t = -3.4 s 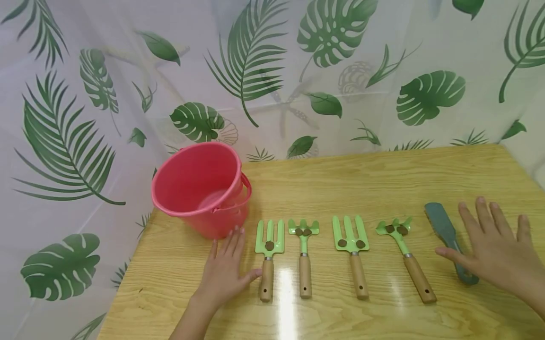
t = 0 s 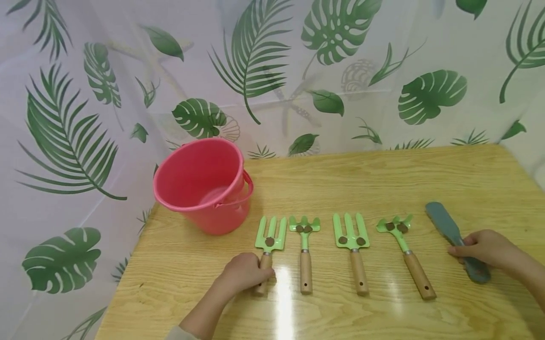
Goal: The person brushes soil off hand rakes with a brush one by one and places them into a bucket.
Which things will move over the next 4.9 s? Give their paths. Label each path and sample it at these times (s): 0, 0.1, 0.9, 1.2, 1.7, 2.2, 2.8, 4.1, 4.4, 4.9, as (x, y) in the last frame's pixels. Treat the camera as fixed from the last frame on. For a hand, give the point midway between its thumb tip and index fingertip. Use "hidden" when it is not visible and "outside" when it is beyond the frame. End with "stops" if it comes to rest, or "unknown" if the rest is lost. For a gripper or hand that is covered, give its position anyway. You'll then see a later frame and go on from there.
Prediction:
green hand fork with wooden handle: (267, 252) (268, 253) (264, 248) (267, 246) (267, 244) (268, 241) (275, 236) (294, 221) (297, 222) (305, 219)
gray-blue cleaning brush: (456, 241) (456, 242) (454, 236) (454, 236) (454, 234) (460, 234) (464, 226) (413, 217) (401, 220) (383, 218)
left hand: (275, 266) (275, 266) (278, 261) (277, 251) (275, 246) (273, 244) (279, 240) (295, 227) (299, 228) (306, 225)
right hand: (445, 247) (444, 248) (436, 236) (437, 231) (439, 225) (447, 226) (448, 220) (405, 218) (395, 221) (380, 221)

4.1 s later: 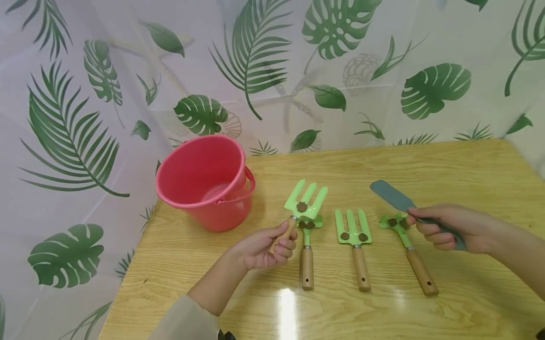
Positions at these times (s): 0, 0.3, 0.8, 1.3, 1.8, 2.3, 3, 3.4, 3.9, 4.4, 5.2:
green hand fork with wooden handle: (295, 217) (299, 219) (307, 216) (323, 212) (328, 211) (327, 213) (326, 215) (325, 216) (321, 217) stops
gray-blue cleaning brush: (416, 212) (404, 215) (385, 214) (368, 217) (359, 217) (359, 216) (360, 214) (363, 209) (374, 196) (383, 188) (377, 192)
left hand: (297, 224) (301, 224) (308, 221) (322, 219) (327, 218) (325, 219) (324, 222) stops
right hand: (407, 214) (397, 217) (383, 217) (367, 221) (356, 221) (357, 220) (358, 220) (361, 215) (370, 203) (377, 193) (372, 197)

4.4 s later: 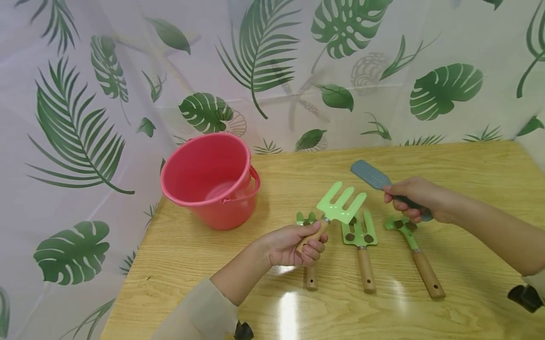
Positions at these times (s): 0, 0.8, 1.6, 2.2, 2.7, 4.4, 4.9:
gray-blue cleaning brush: (391, 190) (385, 193) (372, 219) (372, 221) (377, 214) (393, 193) (387, 200)
right hand: (384, 194) (380, 198) (370, 223) (371, 225) (374, 218) (385, 197) (382, 205)

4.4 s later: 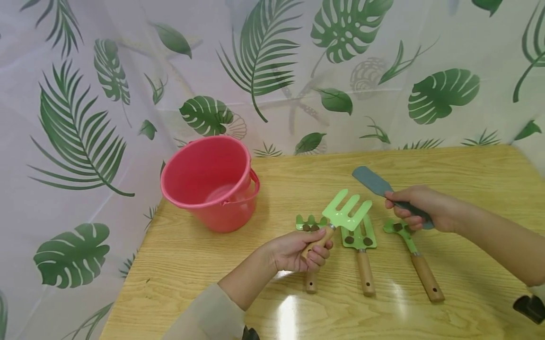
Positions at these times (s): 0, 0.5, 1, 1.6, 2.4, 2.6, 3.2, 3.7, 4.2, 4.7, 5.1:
gray-blue cleaning brush: (392, 195) (386, 202) (379, 217) (375, 227) (380, 216) (383, 215) (391, 203) (397, 195) (400, 190) (402, 190) (400, 194)
right hand: (384, 199) (381, 208) (375, 221) (374, 231) (377, 221) (379, 218) (387, 207) (390, 199) (393, 193) (396, 194) (395, 199)

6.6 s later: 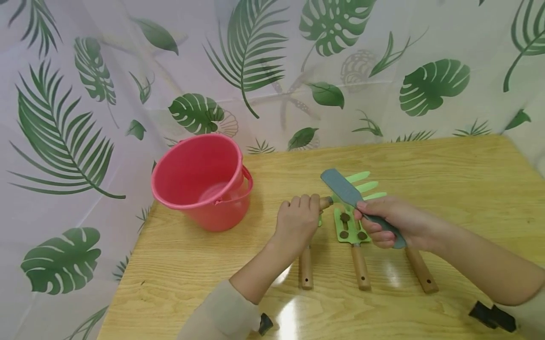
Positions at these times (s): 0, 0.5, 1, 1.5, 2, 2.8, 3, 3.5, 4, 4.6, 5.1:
green hand fork with wooden handle: (332, 200) (330, 198) (328, 199) (323, 199) (316, 196) (318, 197) (320, 195) (323, 194) (325, 194) (323, 195) (320, 196)
gray-blue cleaning brush: (362, 206) (361, 209) (370, 206) (381, 200) (393, 190) (389, 184) (386, 182) (365, 192) (353, 203) (360, 202) (373, 197)
right hand: (359, 208) (355, 211) (364, 208) (374, 202) (383, 192) (380, 186) (378, 186) (359, 197) (349, 206) (354, 205) (366, 200)

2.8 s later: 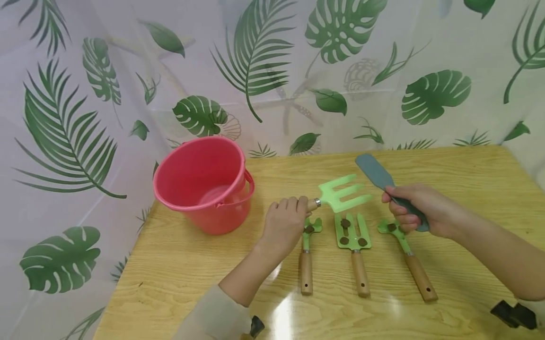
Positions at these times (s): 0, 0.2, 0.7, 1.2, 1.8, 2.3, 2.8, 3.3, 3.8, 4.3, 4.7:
gray-blue cleaning brush: (391, 191) (388, 189) (367, 198) (355, 208) (362, 207) (374, 203) (391, 200) (394, 196) (392, 193) (366, 199) (353, 209)
right hand: (382, 192) (380, 192) (361, 202) (351, 211) (356, 210) (368, 206) (382, 201) (385, 197) (382, 195) (360, 203) (350, 211)

